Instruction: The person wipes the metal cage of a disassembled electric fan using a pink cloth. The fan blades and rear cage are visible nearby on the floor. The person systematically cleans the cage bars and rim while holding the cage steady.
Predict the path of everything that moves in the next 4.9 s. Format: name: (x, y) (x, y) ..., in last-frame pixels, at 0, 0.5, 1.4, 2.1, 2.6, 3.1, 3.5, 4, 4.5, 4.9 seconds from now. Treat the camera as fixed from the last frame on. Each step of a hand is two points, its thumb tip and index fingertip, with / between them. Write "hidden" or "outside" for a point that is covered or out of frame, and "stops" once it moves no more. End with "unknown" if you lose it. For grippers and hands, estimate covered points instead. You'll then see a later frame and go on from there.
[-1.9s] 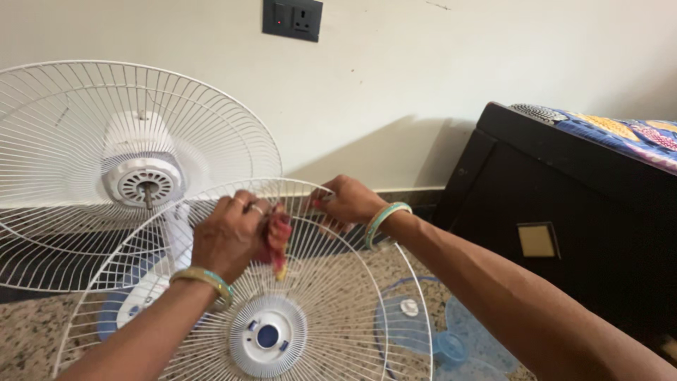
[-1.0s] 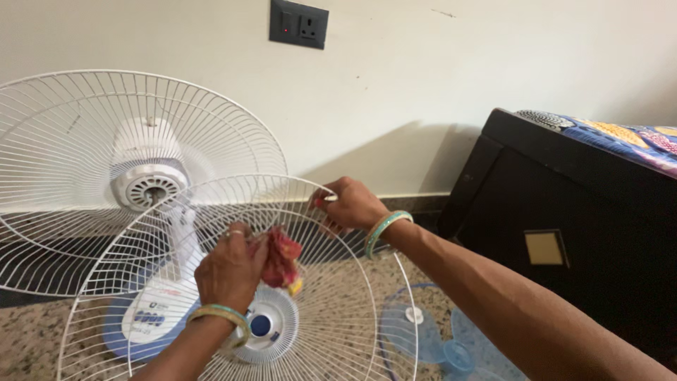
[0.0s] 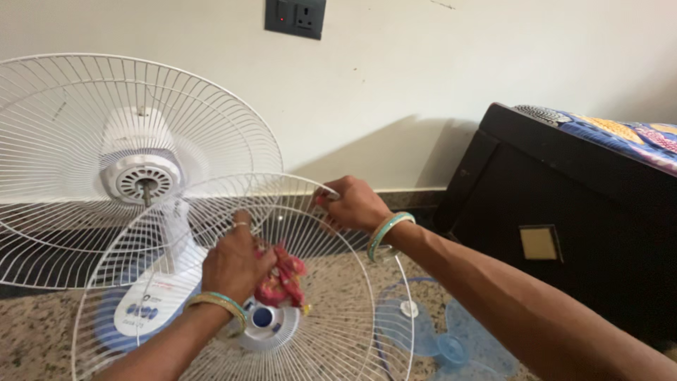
white wire front fan cage: (256, 312) (243, 307) (242, 305) (248, 303) (245, 300) (249, 303) (245, 311) (238, 312) (235, 321) (234, 318)
pink patterned cloth: (280, 278) (272, 263) (236, 315) outside outside outside (278, 273) (283, 279) (275, 288) (283, 256)
left hand: (273, 251)/(247, 226) (261, 192)/(242, 208) (270, 216)/(238, 198) outside/(221, 333) outside/(210, 367) outside (245, 222)/(236, 222) (278, 266)/(263, 233) (261, 260)/(256, 245) (265, 218)/(252, 220)
right hand: (320, 201)/(315, 202) (320, 197)/(315, 202) (320, 197)/(315, 199) (323, 199)/(319, 201) (319, 196)/(313, 201) (314, 197)/(311, 203) (308, 200)/(304, 205) (299, 200)/(295, 201) (298, 202)/(294, 203) (296, 205)/(291, 207)

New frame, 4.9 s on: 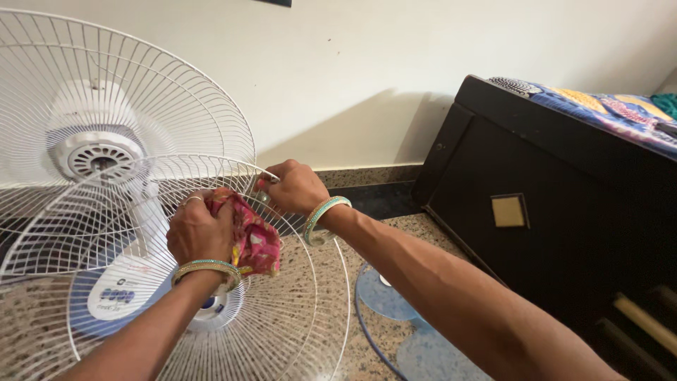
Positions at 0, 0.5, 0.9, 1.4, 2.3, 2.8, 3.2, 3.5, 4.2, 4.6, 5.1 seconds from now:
white wire front fan cage: (199, 301) (203, 304) (220, 295) (237, 286) (215, 294) (207, 296) (205, 294) (203, 291) (197, 293) (199, 287) (191, 295)
pink patterned cloth: (250, 235) (255, 254) (260, 244) (255, 232) (230, 245) (238, 265) (237, 261) (234, 241) (234, 264) (227, 237) (230, 270)
left hand: (229, 197)/(215, 199) (227, 215)/(218, 224) (232, 206)/(223, 210) (232, 203)/(220, 199) (203, 215)/(193, 211) (216, 240)/(203, 242) (211, 237)/(199, 240) (197, 208)/(188, 208) (206, 238)/(195, 247) (194, 209)/(189, 213) (203, 248)/(193, 253)
right hand: (262, 183)/(258, 185) (268, 186)/(266, 189) (268, 188)/(270, 184) (259, 190)/(262, 187) (212, 190)/(215, 184) (210, 189)/(215, 186) (221, 192)/(217, 185) (220, 192)/(215, 187) (199, 190)/(214, 185) (197, 187)/(191, 177) (201, 189)/(182, 174)

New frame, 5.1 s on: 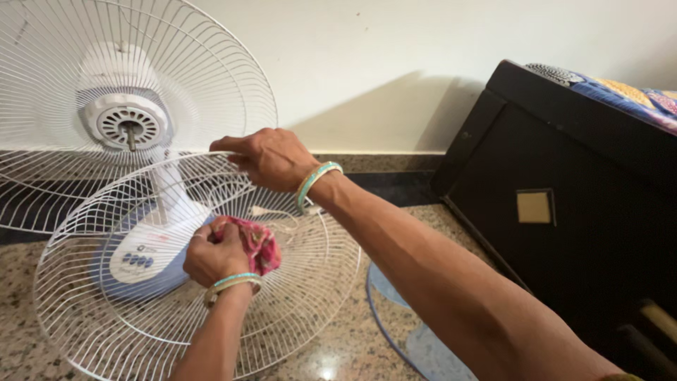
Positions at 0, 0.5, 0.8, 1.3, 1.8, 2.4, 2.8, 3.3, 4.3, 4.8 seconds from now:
white wire front fan cage: (217, 265) (224, 262) (222, 267) (220, 259) (220, 253) (229, 246) (229, 252) (234, 248) (235, 244) (246, 259)
pink patterned cloth: (254, 243) (249, 210) (254, 227) (256, 225) (255, 237) (247, 196) (258, 235) (255, 199) (240, 220) (246, 217)
left hand: (227, 220)/(217, 225) (216, 170)/(208, 172) (223, 199)/(214, 201) (227, 192)/(219, 197) (230, 208)/(218, 214) (214, 166)/(209, 167) (227, 208)/(223, 217) (222, 166)/(216, 172) (204, 185)/(195, 189) (222, 177)/(214, 176)
right hand: (229, 159)/(211, 143) (229, 158)/(215, 141) (223, 155)/(220, 158) (230, 153)/(232, 150) (238, 148)/(234, 144) (246, 145)/(240, 142) (250, 151)/(251, 149) (262, 150)/(263, 149) (258, 146)/(241, 135) (217, 151)/(228, 140)

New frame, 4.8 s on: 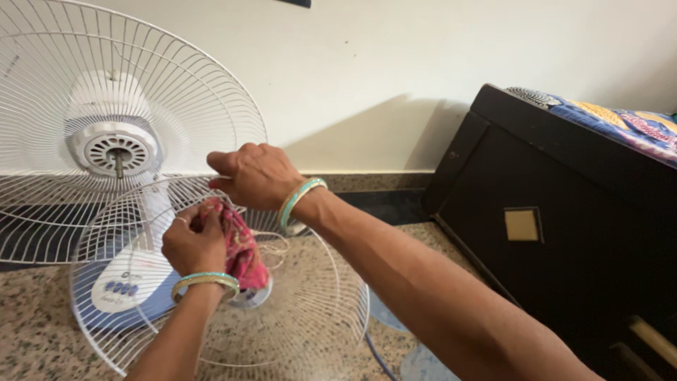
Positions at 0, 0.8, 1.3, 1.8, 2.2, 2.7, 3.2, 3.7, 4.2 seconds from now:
white wire front fan cage: (238, 290) (206, 279) (202, 282) (204, 284) (205, 278) (206, 275) (206, 275) (211, 277) (198, 275)
pink patterned cloth: (239, 246) (233, 224) (231, 270) (219, 227) (228, 270) (224, 249) (217, 252) (225, 268) (200, 240)
left hand: (216, 206)/(208, 205) (204, 186)/(200, 190) (204, 245)/(195, 248) (189, 187)/(181, 189) (201, 238)/(191, 247) (189, 204)/(184, 213) (197, 216)/(195, 218) (211, 236)/(212, 233) (175, 201)/(180, 197)
right hand: (212, 183)/(223, 172) (218, 182)/(214, 172) (225, 184)/(222, 176) (239, 184)/(222, 177) (239, 183)/(222, 175) (245, 181)/(233, 174) (249, 188)/(233, 179) (257, 187)/(247, 183) (251, 190)/(230, 178)

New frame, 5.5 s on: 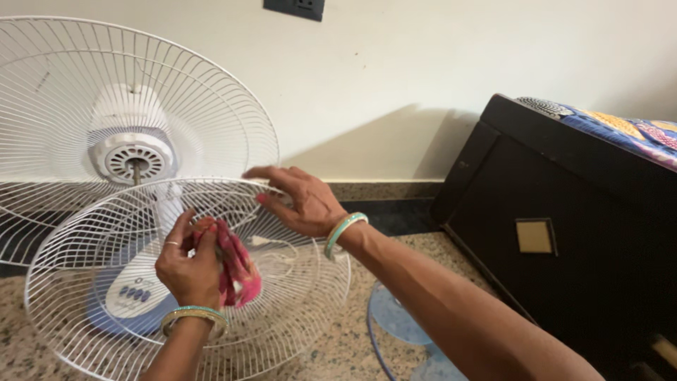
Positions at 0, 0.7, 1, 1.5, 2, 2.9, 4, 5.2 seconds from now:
white wire front fan cage: (212, 279) (216, 295) (215, 292) (216, 293) (206, 283) (211, 280) (204, 279) (202, 286)
pink patterned cloth: (235, 262) (229, 262) (199, 232) (220, 238) (223, 259) (223, 277) (223, 272) (201, 251)
left hand: (211, 227)/(192, 210) (197, 220)/(178, 208) (174, 192)/(161, 193) (220, 225)/(221, 218) (210, 234)/(218, 227) (217, 253)/(224, 248) (212, 250)/(220, 249) (178, 206)/(178, 205)
right hand: (263, 201)/(254, 178) (220, 193)/(218, 181) (244, 191)/(248, 179) (244, 194)/(244, 186) (247, 190)/(241, 182) (254, 191)/(248, 183) (247, 191)/(242, 186) (274, 204)/(266, 192)

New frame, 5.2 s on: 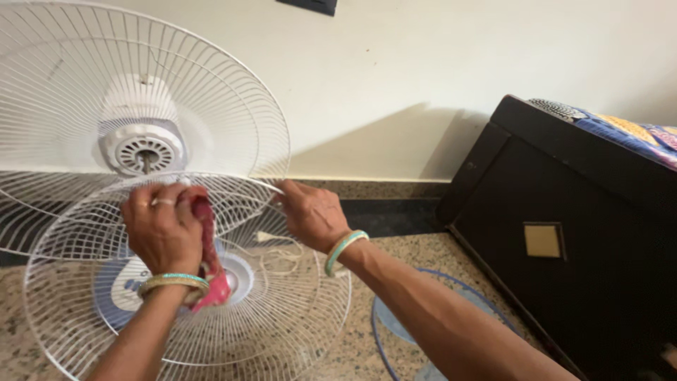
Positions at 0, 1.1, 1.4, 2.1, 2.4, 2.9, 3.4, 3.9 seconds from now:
white wire front fan cage: (209, 284) (187, 277) (187, 285) (220, 291) (227, 291) (229, 306) (224, 292) (223, 292)
pink patterned cloth: (208, 248) (195, 239) (188, 246) (209, 237) (216, 233) (221, 254) (207, 274) (198, 279)
left hand: (187, 200)/(187, 199) (207, 169)/(215, 170) (209, 175)/(217, 171) (204, 221)/(238, 152) (208, 213)/(223, 154) (213, 216)/(218, 184) (198, 217)/(206, 185) (196, 216)/(202, 193)
right hand: (284, 201)/(277, 189) (237, 187)/(252, 172) (200, 185)/(217, 170) (221, 196)/(226, 177) (229, 194)/(234, 175) (255, 211)/(252, 208) (221, 242)/(215, 246) (204, 246)/(208, 254)

